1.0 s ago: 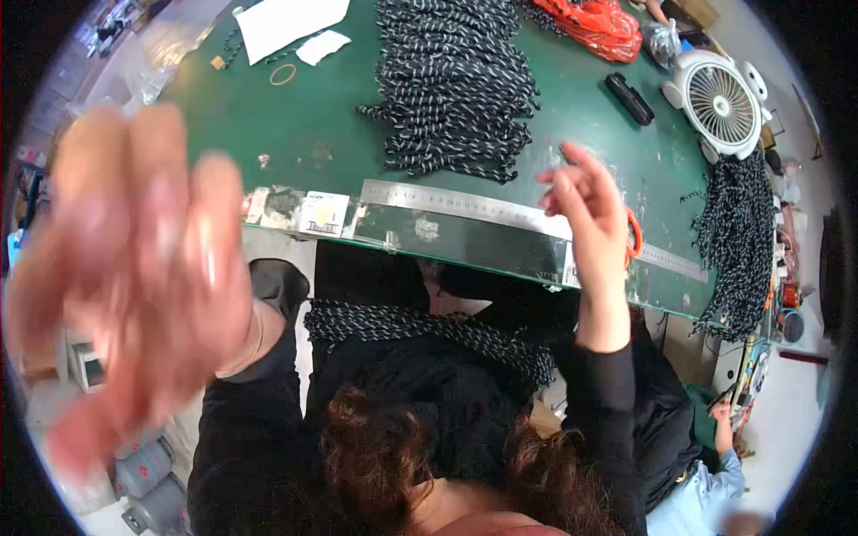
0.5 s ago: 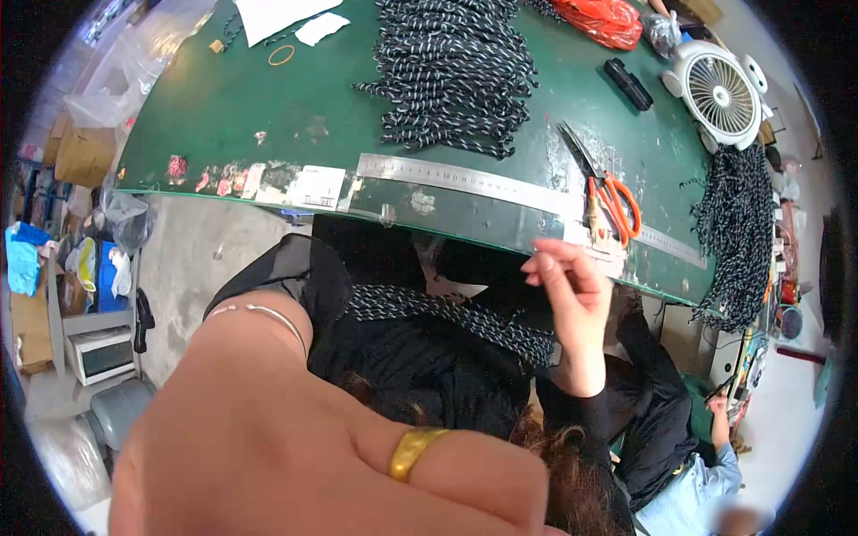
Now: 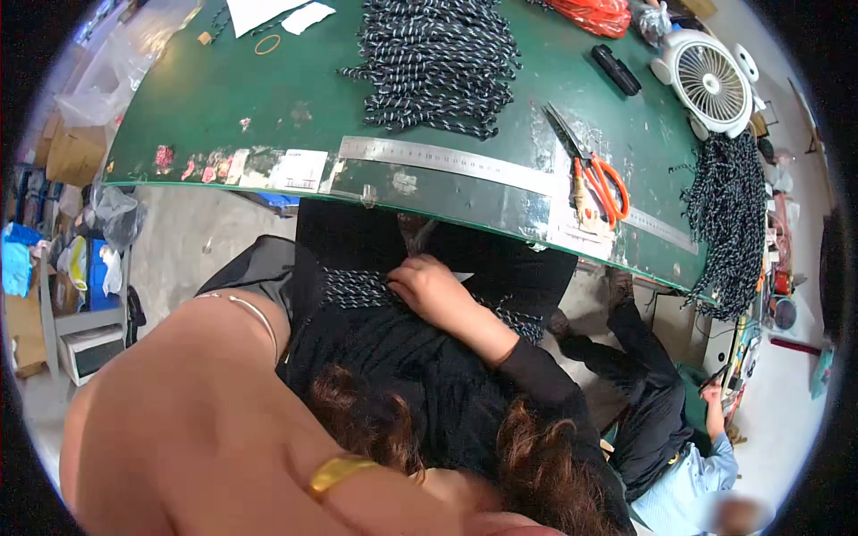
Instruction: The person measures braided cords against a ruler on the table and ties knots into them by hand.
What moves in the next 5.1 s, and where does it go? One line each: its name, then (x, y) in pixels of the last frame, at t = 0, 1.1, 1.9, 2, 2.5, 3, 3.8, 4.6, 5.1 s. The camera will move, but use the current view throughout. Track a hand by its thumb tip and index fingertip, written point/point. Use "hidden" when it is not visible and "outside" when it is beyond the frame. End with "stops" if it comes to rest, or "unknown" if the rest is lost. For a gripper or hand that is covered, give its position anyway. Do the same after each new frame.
black braided cord with white flecks: hidden (415, 285) (387, 215) (384, 207) (367, 166) (367, 164) (410, 168) (371, 193) (343, 161)
left hand: (385, 318)/(390, 267) (354, 278)/(364, 283) (421, 245)/(428, 234) (391, 208)/(393, 192) (341, 169)/(330, 151) (337, 165)/(336, 150) (340, 165)/(341, 154) (357, 197)/(356, 193) (325, 172)/(321, 172)
right hand: (399, 282)/(397, 274) (475, 296)/(463, 283) (422, 264)/(419, 208) (411, 224)/(405, 183) (405, 181)/(399, 169) (402, 179)/(394, 167) (485, 194)/(483, 187) (391, 196)/(384, 185) (370, 171)/(365, 163)

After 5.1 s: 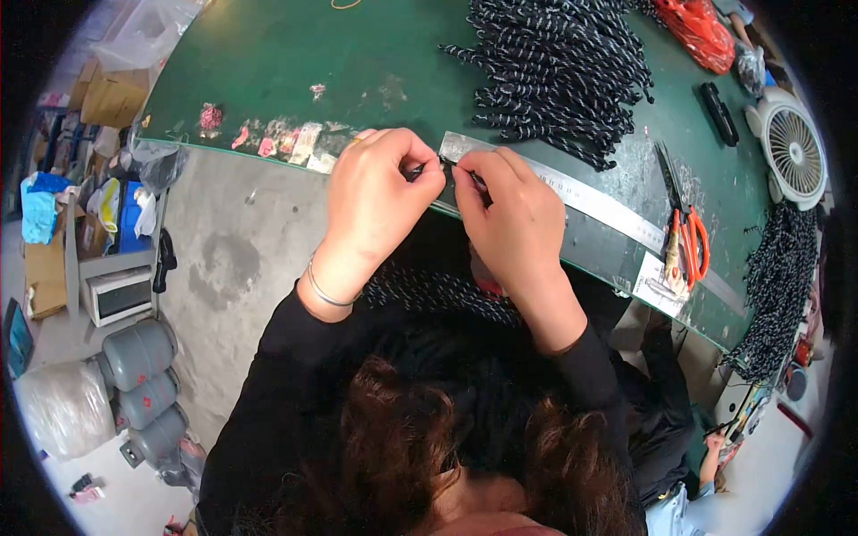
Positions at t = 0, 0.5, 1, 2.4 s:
black braided cord with white flecks: (446, 165) (472, 171) (474, 172) (526, 249)
left hand: (421, 172)/(417, 172) (423, 169)/(420, 168) (423, 166)/(422, 165) (515, 261)/(521, 239)
right hand: (476, 182)/(473, 173) (512, 192)/(512, 184) (513, 192)/(511, 185) (540, 281)/(540, 274)

